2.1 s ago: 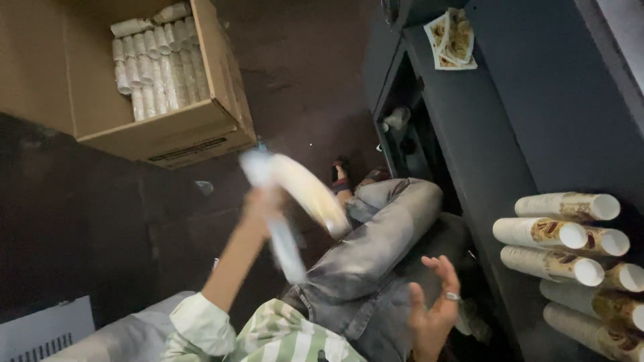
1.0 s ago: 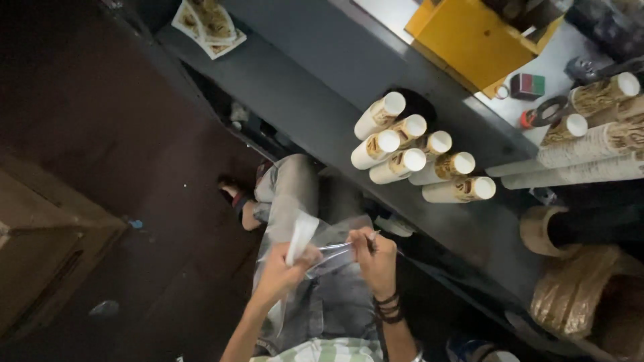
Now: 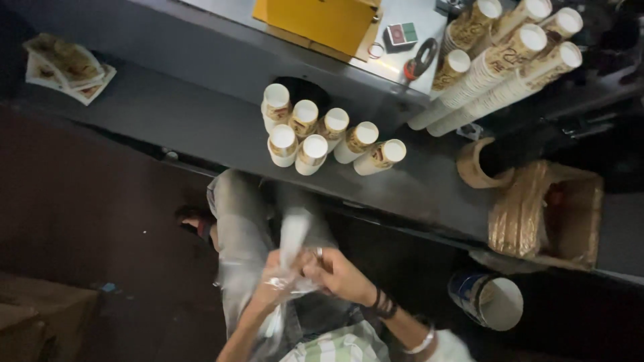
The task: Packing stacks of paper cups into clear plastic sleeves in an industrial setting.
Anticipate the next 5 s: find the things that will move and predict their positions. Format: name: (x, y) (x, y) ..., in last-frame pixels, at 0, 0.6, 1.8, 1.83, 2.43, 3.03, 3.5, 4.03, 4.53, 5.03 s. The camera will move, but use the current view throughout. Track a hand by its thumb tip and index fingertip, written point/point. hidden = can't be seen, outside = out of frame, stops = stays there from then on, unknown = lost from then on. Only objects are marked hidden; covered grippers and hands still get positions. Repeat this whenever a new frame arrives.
bundle of clear plastic sleeves: (286, 263) (346, 179) (258, 272) (262, 276) (258, 270) (192, 290) (237, 271) (244, 267) (264, 272) (291, 277)
short stack of paper cups: (380, 158) (380, 158) outside outside (278, 326) hidden hidden hidden hidden hidden
clear plastic sleeve: (287, 284) (363, 177) (267, 355) outside (285, 320) hidden hidden hidden hidden hidden
clear plastic sleeve: hidden hidden hidden hidden hidden hidden (276, 269) (314, 266) (267, 290) (302, 315)
left hand: (305, 259)/(307, 260) (374, 158)/(375, 152) (278, 282)/(281, 279) (281, 286)/(284, 281) (266, 276)/(281, 259) (209, 295)/(188, 279) (265, 273)/(268, 271) (270, 268)/(274, 266) (282, 272)/(282, 269) (301, 287)/(304, 282)
right hand: (309, 272)/(310, 276) (408, 128)/(406, 121) (304, 297)/(285, 311) (307, 301)/(291, 311) (279, 269)/(273, 255) (262, 275)/(255, 262) (293, 233)/(296, 246) (330, 233)/(324, 230) (300, 242)/(293, 248) (317, 287)/(313, 285)

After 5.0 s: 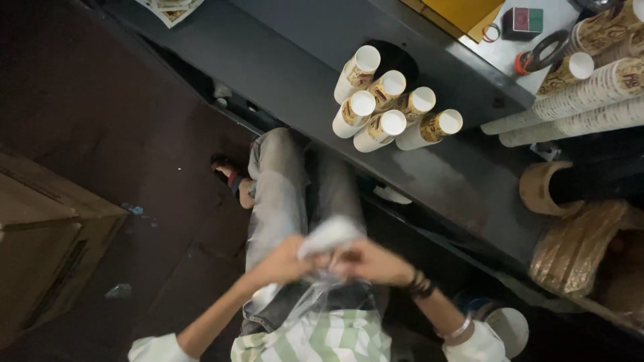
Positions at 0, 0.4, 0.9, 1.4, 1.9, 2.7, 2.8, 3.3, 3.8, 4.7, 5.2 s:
bundle of clear plastic sleeves: (314, 247) (336, 154) (315, 207) (282, 232) (101, 304) (292, 228) (293, 223) (271, 236) (296, 231) (293, 189) (274, 241)
short stack of paper cups: (379, 131) (379, 131) (283, 266) (316, 275) outside hidden hidden hidden hidden hidden hidden
short stack of paper cups: (353, 114) (353, 114) (353, 114) (353, 114) (353, 114) (353, 114) (353, 114) (353, 114) (353, 114) (280, 246) (299, 284)
clear plastic sleeve: (317, 287) (349, 170) (283, 266) (315, 273) outside hidden hidden hidden hidden hidden hidden
clear plastic sleeve: hidden hidden hidden hidden hidden (327, 228) (331, 239) (287, 250) (296, 280) (280, 245) (300, 285)
left hand: (322, 260)/(326, 255) (363, 137)/(364, 134) (335, 219)/(336, 220) (299, 247)/(305, 239) (52, 293)/(61, 262) (306, 232)/(310, 233) (305, 228)/(310, 230) (289, 236)/(289, 232) (313, 247)/(313, 246) (318, 193)/(319, 192) (295, 260)/(294, 240)
right hand: (339, 264)/(334, 260) (411, 125)/(414, 117) (339, 246)/(322, 247) (318, 215)/(307, 207) (343, 211)/(336, 193) (344, 212)/(343, 217) (358, 221)/(355, 229) (322, 214)/(314, 216) (333, 257)/(330, 252) (325, 225)/(313, 232) (314, 218)/(305, 218)

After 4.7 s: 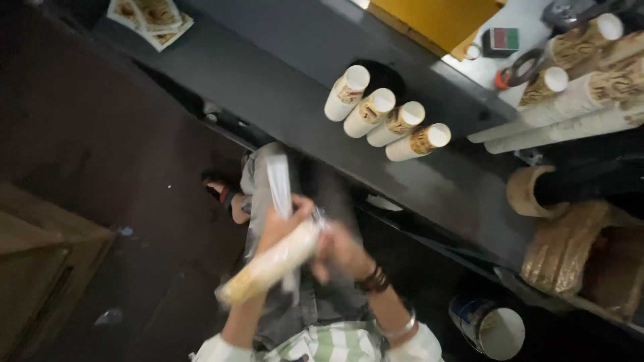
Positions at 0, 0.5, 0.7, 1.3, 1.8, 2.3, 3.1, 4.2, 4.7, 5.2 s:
bundle of clear plastic sleeves: (283, 206) (266, 259) (258, 254) (149, 294) (270, 245) (287, 243) (321, 266) (273, 257) (245, 273) (153, 277)
short stack of paper cups: (272, 263) (294, 302) (288, 304) hidden hidden hidden hidden hidden hidden hidden
short stack of paper cups: (418, 143) (418, 143) (418, 143) (418, 143) (418, 143) (418, 143) (418, 143) (301, 322) (288, 316) hidden
tall stack of paper cups: (574, 130) (574, 130) (574, 130) (574, 130) (574, 130) (574, 130) (574, 130) (574, 130) (574, 130) (607, 125)
clear plastic sleeve: (272, 263) (294, 302) (288, 304) hidden hidden hidden hidden hidden hidden hidden
clear plastic sleeve: hidden hidden hidden hidden (313, 240) (277, 263) (330, 299) (303, 321) (291, 317) hidden
left hand: (307, 208)/(309, 207) (289, 277)/(286, 256) (276, 267)/(281, 256) (243, 258)/(218, 239) (296, 254)/(296, 254) (304, 239)/(308, 232) (329, 278)/(328, 276) (294, 278)/(294, 269) (279, 323)/(287, 290) (151, 290)/(169, 278)
right hand: (316, 241)/(304, 248) (304, 234)/(296, 235) (286, 263)/(285, 241) (283, 259)/(278, 241) (333, 228)/(329, 235) (330, 228)/(315, 223) (348, 282)/(338, 271) (307, 292)/(311, 312) (304, 289)/(300, 252) (617, 124)/outside

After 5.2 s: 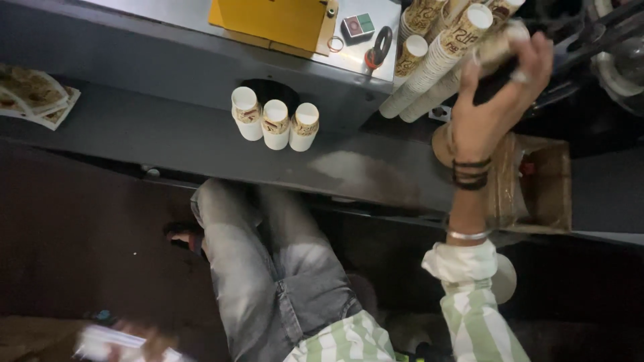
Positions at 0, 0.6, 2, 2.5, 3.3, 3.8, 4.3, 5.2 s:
bundle of clear plastic sleeves: (126, 345) (236, 257) (236, 254) (238, 254) (231, 261) (226, 258) (201, 271) (204, 268)
tall stack of paper cups: (481, 65) (427, 132) (406, 125) (356, 144) stops
tall stack of paper cups: (438, 60) (438, 60) (438, 60) (438, 60) (438, 60) (450, 46) (435, 136) (491, 157)
left hand: (128, 358)/(144, 340) (231, 233)/(239, 216) (231, 229)/(240, 216) (234, 229)/(242, 216) (223, 232)/(231, 217) (218, 232)/(225, 218) (192, 247)/(200, 233) (197, 244)/(203, 230)
right hand: (470, 64)/(520, 43) (398, 143)/(426, 118) (366, 151)/(396, 121) (338, 159)/(367, 127) (386, 153)/(407, 130) (441, 41)/outside (405, 156)/(430, 130) (421, 166)/(460, 136)

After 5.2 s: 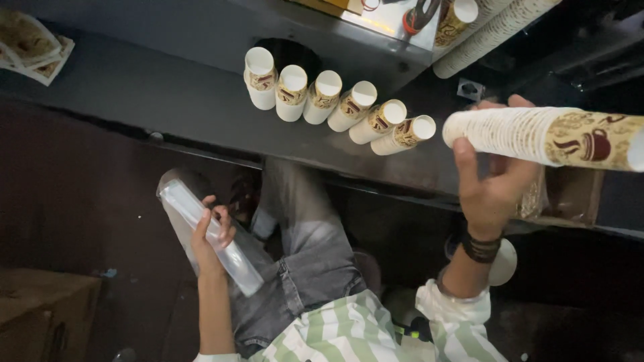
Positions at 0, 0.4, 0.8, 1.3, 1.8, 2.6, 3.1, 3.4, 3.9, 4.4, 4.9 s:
bundle of clear plastic sleeves: (212, 236) (211, 233) (213, 233) (212, 235) (210, 239) (288, 224) (247, 234) (249, 230) (269, 228) (318, 268) (388, 169)
tall stack of paper cups: (543, 136) (433, 151) (421, 144) stops
small stack of paper cups: hidden hidden (458, 140) (482, 140) (473, 153) hidden hidden hidden hidden (450, 96) (450, 96)
clear plastic sleeve: hidden hidden hidden hidden hidden hidden (295, 209) (262, 194) (285, 240) (318, 289) (438, 164)
left hand: (205, 212)/(211, 198) (205, 208)/(210, 194) (205, 210)/(210, 195) (206, 210)/(210, 197) (202, 214)/(209, 200) (286, 244)/(271, 214) (263, 227)/(266, 220) (271, 226)/(273, 217) (292, 228)/(294, 222) (320, 268)/(322, 267) (419, 151)/(419, 149)
right hand: (456, 142)/(508, 109) (413, 159)/(444, 134) (432, 152)/(470, 125) (454, 150)/(500, 127) (452, 157)/(494, 148) (296, 224)/(299, 210) (314, 195)/(312, 195) unknown

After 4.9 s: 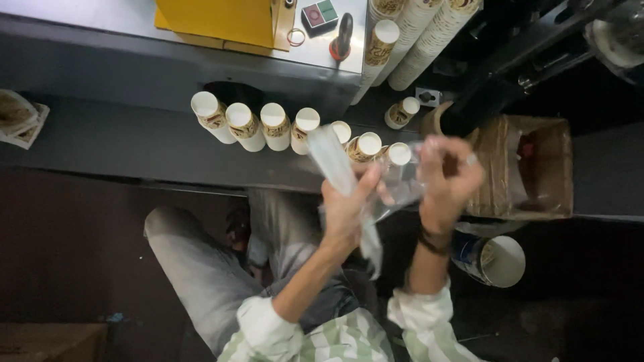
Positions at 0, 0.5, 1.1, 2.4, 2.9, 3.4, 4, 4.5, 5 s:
bundle of clear plastic sleeves: (347, 196) (286, 254) (236, 306) (261, 290) (238, 295) (256, 286) (292, 275) (324, 214) (292, 261)
tall stack of paper cups: (392, 161) (275, 308) (283, 300) hidden hidden hidden hidden hidden hidden
short stack of paper cups: (362, 150) (362, 150) (362, 150) (362, 150) (362, 150) (362, 150) (362, 150) (362, 150) (295, 291)
clear plastic sleeve: (392, 186) (274, 309) (277, 306) hidden hidden hidden hidden hidden hidden
clear plastic sleeve: hidden hidden hidden hidden (277, 273) (218, 303) (268, 307) (369, 196) (294, 292)
left hand: (372, 176)/(375, 173) (306, 246)/(309, 248) (249, 297)/(257, 271) (276, 292)/(272, 283) (252, 289)/(256, 282) (269, 263)/(268, 255) (299, 280)/(296, 280) (351, 192)/(355, 190) (297, 242)/(307, 247)
right hand: (422, 153)/(422, 149) (313, 260)/(296, 263) (254, 270)/(249, 252) (277, 261)/(278, 265) (293, 241)/(294, 247) (278, 255)/(265, 249) (300, 289)/(297, 295) (393, 166)/(390, 169) (317, 240)/(310, 241)

